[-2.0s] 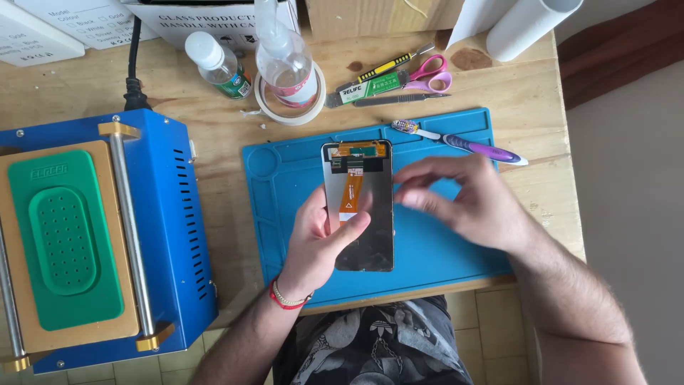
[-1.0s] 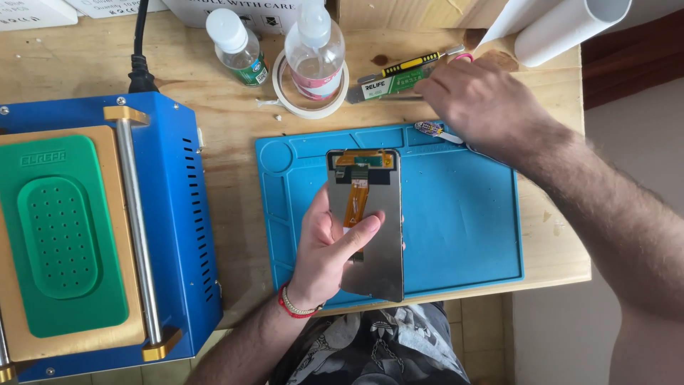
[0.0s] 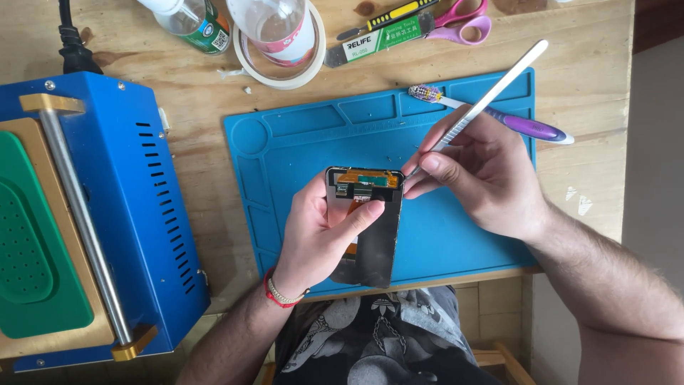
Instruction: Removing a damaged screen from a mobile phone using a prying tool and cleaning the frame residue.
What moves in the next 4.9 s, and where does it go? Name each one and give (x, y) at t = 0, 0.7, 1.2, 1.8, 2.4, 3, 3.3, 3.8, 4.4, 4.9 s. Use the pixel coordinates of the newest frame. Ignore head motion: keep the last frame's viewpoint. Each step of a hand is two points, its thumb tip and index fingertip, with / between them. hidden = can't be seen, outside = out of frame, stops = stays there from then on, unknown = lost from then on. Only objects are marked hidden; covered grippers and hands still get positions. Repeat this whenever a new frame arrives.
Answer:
phone screen with orange flex cable: (364, 227) (325, 179) (434, 240) (362, 232) (370, 235) stops
metal scalpel: (478, 108) (444, 139) (447, 131) (495, 106) (509, 111) (489, 111) (474, 110) (476, 108) (469, 114) (467, 116)
left hand: (380, 204)/(378, 177) (290, 170)/(267, 152) (407, 255)/(402, 184) (370, 207)/(363, 180) (383, 206)/(379, 184) (383, 203)/(376, 190) (386, 204)/(386, 187) (382, 199)/(376, 185) (384, 205)/(380, 187) (384, 205)/(379, 189)
right hand: (427, 162)/(425, 153) (413, 185)/(399, 176) (428, 182)/(417, 183) (451, 154)/(451, 148) (451, 152)/(458, 144) (435, 156)/(444, 146) (431, 157)/(440, 149) (434, 150)/(441, 144) (431, 157)/(434, 153) (429, 161)/(439, 155)

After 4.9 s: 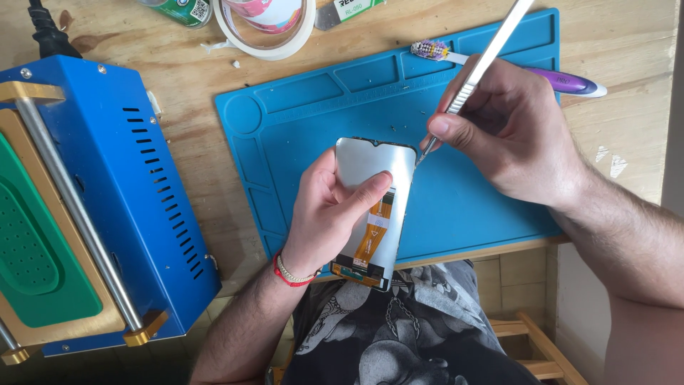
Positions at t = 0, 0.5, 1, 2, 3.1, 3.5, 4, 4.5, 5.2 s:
metal scalpel: (478, 74) (472, 74) (491, 72) (493, 74) (476, 86) (497, 78) (509, 70) (493, 80) (465, 102)
right hand: (433, 126)/(444, 120) (433, 136)/(440, 92) (462, 89)/(470, 83) (463, 89)/(475, 88) (442, 114)/(462, 104) (462, 92)/(475, 88) (476, 73)/(490, 77) (451, 96)/(470, 95) (429, 129)/(448, 117)

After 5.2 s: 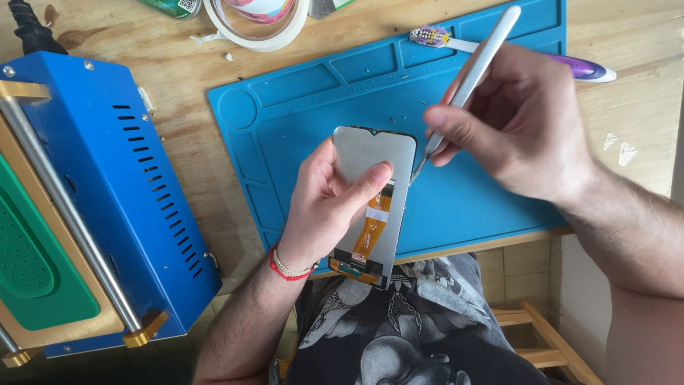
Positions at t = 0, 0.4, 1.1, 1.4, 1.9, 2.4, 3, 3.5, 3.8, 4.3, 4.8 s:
metal scalpel: (466, 92) (495, 72) (484, 80) (472, 92) (496, 72) (483, 82) (528, 103) (467, 166) (458, 166) (468, 144) (481, 143)
left hand: (386, 168)/(385, 148) (386, 175)/(383, 155) (389, 175)/(384, 157) (388, 171)/(385, 152) (385, 168)/(370, 169) (395, 174)/(385, 165) (365, 180)/(351, 176) (380, 184)/(360, 174) (387, 181)/(366, 173) (385, 172)/(366, 158) (371, 172)/(357, 154)
right hand: (428, 122)/(448, 108) (460, 81)/(482, 74) (442, 99)/(462, 98) (433, 117)/(453, 111) (449, 83)/(475, 86) (439, 100)/(465, 100) (456, 133)/(445, 125) (414, 174)/(412, 175) (414, 163)/(422, 174) (442, 133)/(444, 145) (468, 122)/(426, 143)

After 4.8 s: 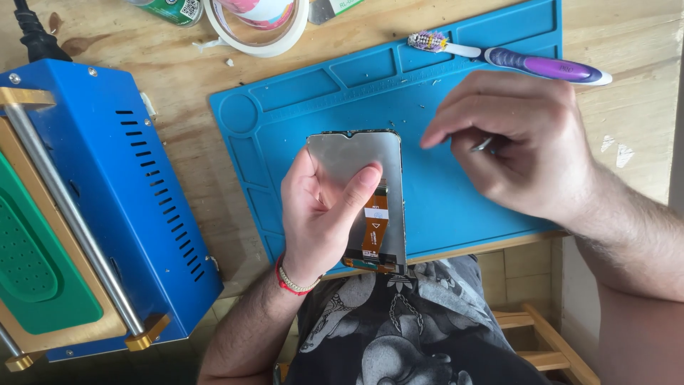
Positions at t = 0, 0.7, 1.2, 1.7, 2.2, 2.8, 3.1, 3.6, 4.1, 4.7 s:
phone screen with orange flex cable: (363, 200) (368, 205) (370, 205) (373, 206) (372, 200) (371, 212) (376, 212) (386, 207) (391, 204) (390, 202)
metal scalpel: (481, 143) (467, 157) (471, 151) (485, 145) (450, 145) (535, 80) (510, 49) (445, 71) (447, 84) (453, 81)
left hand: (372, 172)/(358, 155) (382, 183)/(366, 170) (382, 184)/(365, 178) (391, 187)/(380, 170) (394, 177)/(382, 167) (387, 192)/(378, 183) (379, 189)/(363, 198) (399, 187)/(366, 205) (403, 185)/(382, 200) (402, 182)/(379, 200)
right hand: (468, 123)/(426, 143) (416, 180)/(414, 183) (422, 167)/(425, 180) (427, 156)/(426, 164) (427, 137)/(428, 154) outside/(508, 61) (508, 41)/(474, 39) (413, 136)/(412, 123) (412, 147)/(413, 130) (411, 142)/(414, 130)

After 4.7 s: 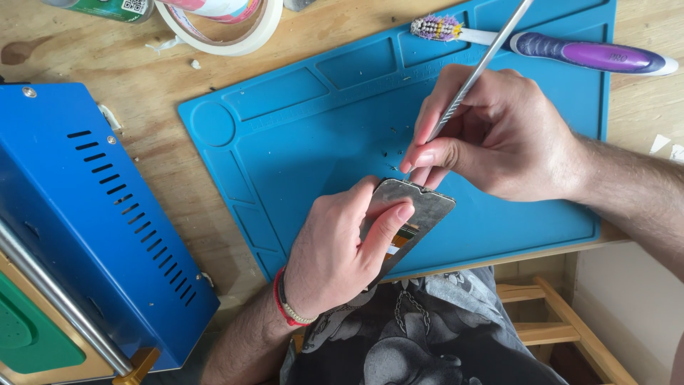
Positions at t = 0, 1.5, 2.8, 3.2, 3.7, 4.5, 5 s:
left hand: (407, 207)/(381, 222) (404, 206)/(373, 224) (411, 206)/(386, 224) (413, 207)/(402, 215) (411, 205)/(388, 222) (412, 203)/(392, 217) (412, 203)/(394, 216)

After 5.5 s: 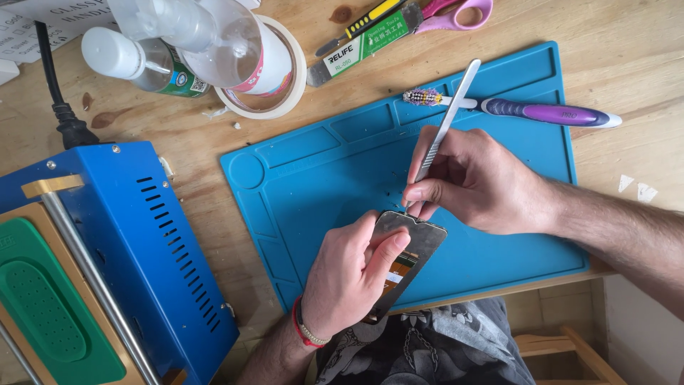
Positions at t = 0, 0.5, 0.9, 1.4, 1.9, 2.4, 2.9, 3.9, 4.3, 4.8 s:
metal scalpel: (445, 130) (431, 143) (435, 141) (477, 106) (454, 173) (465, 189) (435, 132) (438, 133) (441, 134) (445, 132)
purple and white toothbrush: (512, 108) (512, 108) (512, 108) (512, 108) (512, 96) stops
left hand: (405, 235)/(391, 249) (398, 236)/(389, 249) (397, 237)/(380, 253) (397, 237)/(377, 253) (401, 240)/(364, 259) (396, 233)/(372, 251) (392, 236)/(377, 249) (396, 234)/(383, 248) (394, 234)/(385, 244) (394, 236)/(372, 252)
right hand: (407, 195)/(415, 188) (409, 206)/(418, 196) (408, 203)/(417, 193) (428, 162)/(434, 154) (404, 150)/(401, 147) (422, 162)/(410, 166) (410, 198)/(409, 187) (414, 192)/(414, 186) stops

